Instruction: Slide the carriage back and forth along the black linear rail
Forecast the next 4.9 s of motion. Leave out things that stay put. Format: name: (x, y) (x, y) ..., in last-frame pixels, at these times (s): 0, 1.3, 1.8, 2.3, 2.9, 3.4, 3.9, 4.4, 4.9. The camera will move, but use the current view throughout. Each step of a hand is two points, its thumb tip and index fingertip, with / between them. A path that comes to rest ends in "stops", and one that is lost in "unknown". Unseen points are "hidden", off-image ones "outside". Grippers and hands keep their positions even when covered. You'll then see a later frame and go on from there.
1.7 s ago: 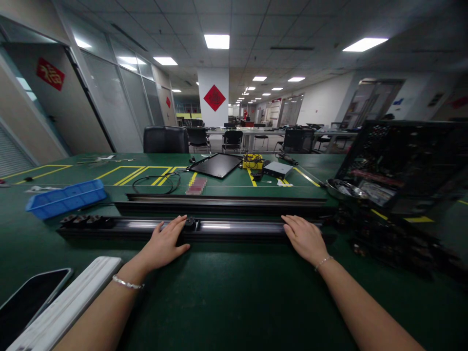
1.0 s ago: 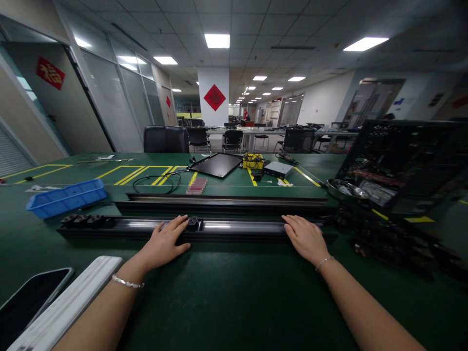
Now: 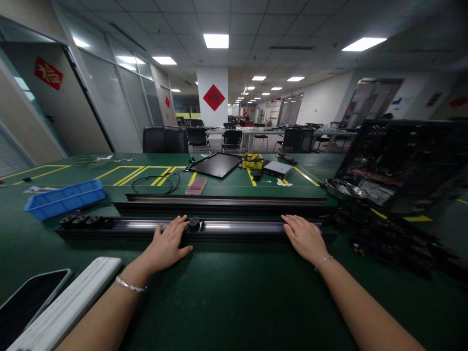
small black and silver rail carriage: (195, 224) hidden (202, 224) (202, 224) (203, 224) (204, 224) stops
right hand: (286, 225)/(281, 217) (286, 225)/(282, 217) (287, 225)/(282, 217) (287, 225)/(282, 217) (288, 224)/(282, 218) (237, 237)/(231, 224) (220, 241)/(210, 229) stops

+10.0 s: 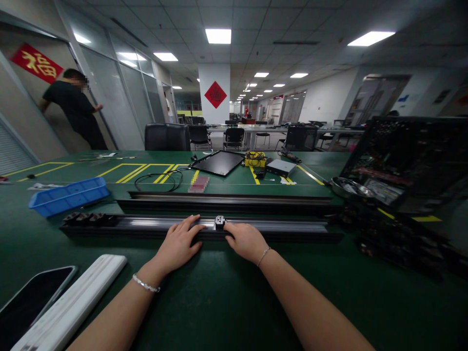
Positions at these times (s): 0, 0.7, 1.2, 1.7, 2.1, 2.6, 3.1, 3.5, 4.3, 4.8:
small black and silver rail carriage: (220, 222) (221, 222) (221, 222) (221, 223) (224, 222) (225, 223) (227, 223) (229, 222) stops
right hand: (228, 237)/(226, 234) (228, 237)/(226, 234) (235, 237)/(226, 228) (233, 239)/(226, 230) (234, 239)/(228, 230) (235, 239)/(230, 232) (238, 238)/(232, 232) (239, 239)/(234, 231) (240, 238)/(237, 234) (243, 239)/(237, 230)

